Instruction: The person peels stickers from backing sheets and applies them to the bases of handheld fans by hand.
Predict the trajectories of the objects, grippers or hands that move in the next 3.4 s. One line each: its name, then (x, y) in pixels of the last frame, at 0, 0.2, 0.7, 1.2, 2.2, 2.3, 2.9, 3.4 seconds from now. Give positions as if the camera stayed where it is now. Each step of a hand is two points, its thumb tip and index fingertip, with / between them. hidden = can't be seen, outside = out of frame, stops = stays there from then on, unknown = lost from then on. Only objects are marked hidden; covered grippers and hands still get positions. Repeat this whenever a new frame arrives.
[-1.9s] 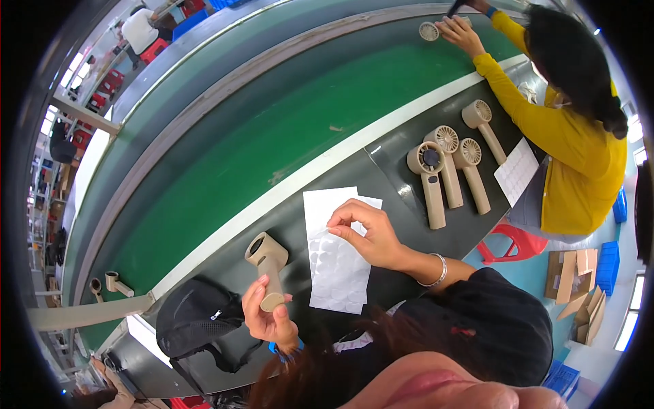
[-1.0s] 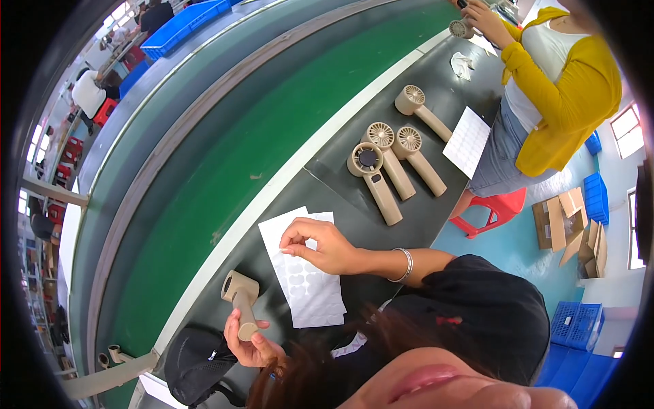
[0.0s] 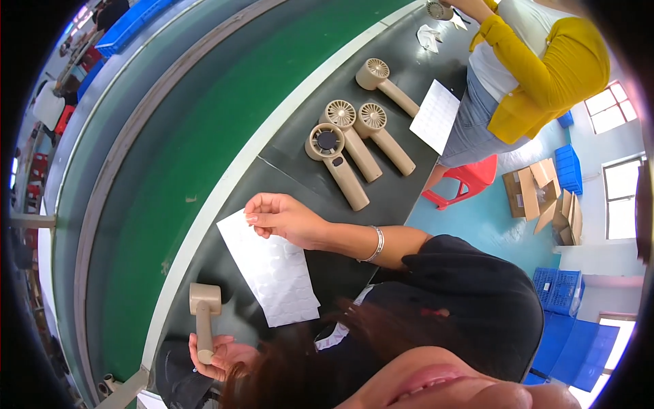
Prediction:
beige handheld fan: (204, 317) (207, 313) (214, 306) (212, 311) (214, 327) (215, 325) (227, 326) (223, 326)
white oval sticker: (247, 219) (251, 215) (259, 190) (250, 267) (250, 306) (252, 305) (251, 303) (249, 297)
left hand: (208, 359)/(186, 342) (210, 358)/(188, 339) (236, 327)/(210, 318) (252, 313)/(220, 306) (218, 353)/(191, 344) (221, 352)/(192, 342) (232, 341)/(203, 344) (225, 342)/(202, 343)
right hand: (249, 217)/(247, 215) (253, 215)/(250, 213) (269, 187)/(264, 185) (252, 263)/(246, 255) (258, 298)/(252, 297) (260, 296)/(254, 295) (258, 294)/(253, 292) (256, 289)/(252, 287)

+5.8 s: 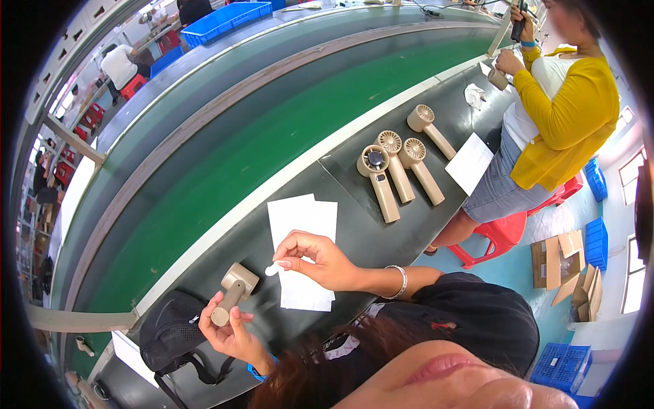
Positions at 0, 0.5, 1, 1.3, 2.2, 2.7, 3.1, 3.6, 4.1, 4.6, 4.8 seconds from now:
beige handheld fan: (234, 291) (236, 291) (259, 275) (257, 278) (253, 281) (252, 286) (254, 286) (259, 283) stops
white oval sticker: (273, 269) (274, 271) (281, 271) (283, 272) (287, 270) (297, 275) (297, 285) stops
left hand: (226, 306)/(209, 302) (234, 306)/(211, 300) (270, 300)/(251, 282) (267, 303)/(249, 285) (269, 305)/(249, 286) (277, 301)/(261, 281) (268, 303)/(267, 281) (282, 303)/(276, 279) unknown
right hand: (280, 264)/(278, 261) (282, 266)/(279, 263) (290, 263)/(285, 260) (292, 266)/(287, 261) (294, 264)/(290, 260) (302, 272)/(297, 258) (305, 279)/(299, 261) stops

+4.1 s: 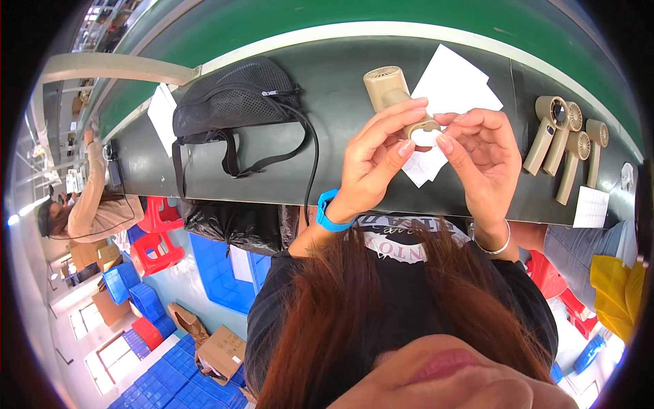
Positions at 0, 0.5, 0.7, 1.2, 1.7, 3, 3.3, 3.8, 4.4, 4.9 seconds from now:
beige handheld fan: (397, 100) (397, 99) (398, 99) (399, 99) (400, 98) (395, 95) (378, 86) (387, 66) outside outside
white oval sticker: (425, 137) (429, 137) (430, 137) (430, 138) (430, 137) (405, 126) (381, 111) (397, 91) (467, 5) outside
right hand: (443, 142)/(459, 116) (446, 140)/(460, 116) (446, 141)/(462, 117) (446, 140)/(464, 116) (445, 140)/(464, 117) (439, 126)/(438, 81) (395, 109)/(379, 83) (407, 80)/(384, 59) outside (496, 145)/(498, 137)

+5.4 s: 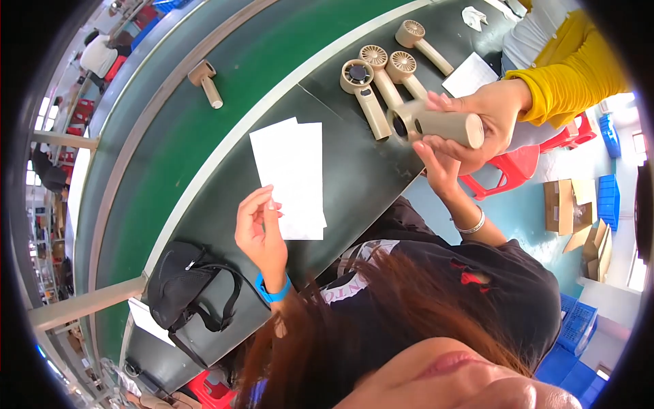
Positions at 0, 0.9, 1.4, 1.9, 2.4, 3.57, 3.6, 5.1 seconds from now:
beige handheld fan: (437, 125) (288, 276) (236, 289) (222, 281) (188, 245) (226, 231) (230, 228) (253, 202)
white sticker backing sheets: (291, 179) (291, 179) (291, 179) (291, 179) (288, 177) (303, 181) (304, 180) (313, 186)
left hand: (268, 202)/(267, 194) (324, 222)/(303, 213) (305, 232)/(280, 241) (285, 226)/(267, 231) (228, 233)/(206, 243) (238, 188)/(247, 176) (242, 183)/(253, 173) (257, 164)/(272, 158)
right hand: (409, 144)/(416, 135) (352, 212)/(311, 177) (307, 220)/(285, 213) (288, 211)/(266, 213) (302, 205)/(278, 195) (303, 140)/(291, 132) (304, 139)/(293, 131) (302, 141)/(289, 141)

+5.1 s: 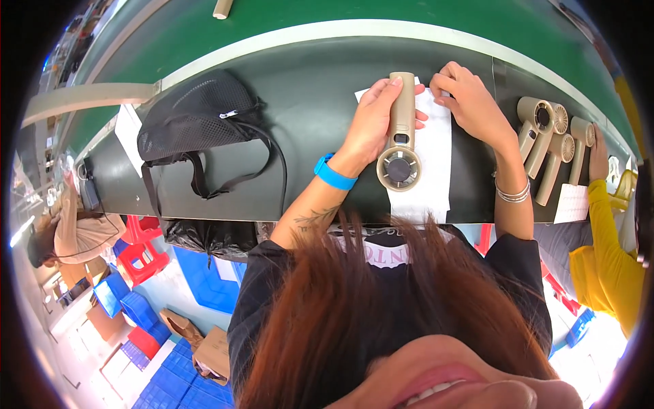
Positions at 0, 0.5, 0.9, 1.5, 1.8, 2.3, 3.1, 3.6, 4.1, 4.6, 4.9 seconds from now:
beige handheld fan: (401, 133) (403, 133) (400, 132) (331, 81) (332, 92) (354, 115) (350, 123) (349, 124) (355, 126) stops
white oval sticker: hidden (431, 91) (497, 83) (490, 99) (484, 110) (434, 155) (385, 174) (410, 162) (392, 164) (394, 160) (397, 161)
white sticker backing sheets: (425, 149) (423, 157) (413, 162) stops
left hand: (397, 77)/(409, 84) (397, 78)/(409, 84) (395, 77)/(409, 82) (270, 55)/(286, 37) (317, 86)/(307, 51) (370, 140)/(376, 113) (373, 162)/(370, 122) (355, 148)/(371, 122) (359, 154)/(383, 129) (367, 157)/(388, 127) (374, 165)/(391, 131)
right hand: (445, 99)/(437, 87) (446, 97)/(442, 90) (501, 81)/(498, 73) (499, 105)/(503, 85) (486, 115)/(490, 106) (444, 156)/(446, 139) (396, 188)/(399, 175) (422, 163)/(437, 137) (408, 163)/(428, 136) (412, 157)/(434, 129) (415, 159)/(438, 130)

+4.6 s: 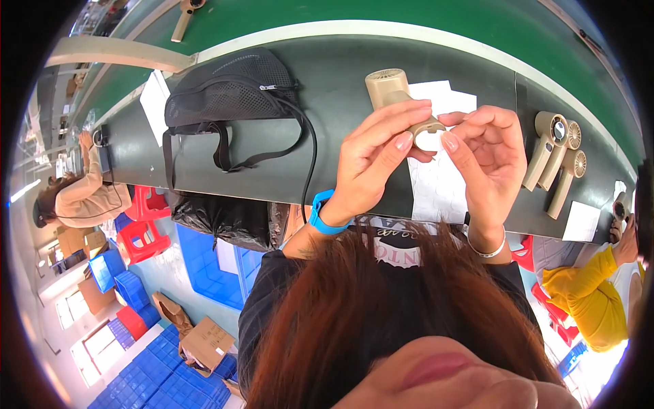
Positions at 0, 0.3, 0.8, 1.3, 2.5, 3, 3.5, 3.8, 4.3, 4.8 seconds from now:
beige handheld fan: (399, 102) (399, 103) (398, 101) (398, 103) (399, 103) (403, 104) (408, 105) (411, 106) (392, 102) (386, 100)
white oval sticker: (430, 140) (432, 142) (431, 140) (429, 141) (434, 142) (437, 144) (449, 148) (456, 150) (407, 133) (399, 119)
left hand: (406, 135)/(427, 111) (412, 142)/(429, 114) (416, 147)/(428, 114) (415, 148)/(427, 115) (413, 143)/(430, 116) (424, 148)/(433, 121) (437, 150)/(443, 127) (443, 151)/(450, 130) (396, 118)/(400, 113) (406, 139)/(396, 106)
right hand: (446, 140)/(468, 115) (448, 143)/(471, 117) (447, 140)/(469, 115) (446, 141)/(472, 119) (450, 140)/(476, 117) (450, 142)/(476, 124) (461, 147)/(482, 134) (464, 150)/(481, 131) (416, 131)/(391, 98) (408, 117)/(391, 93)

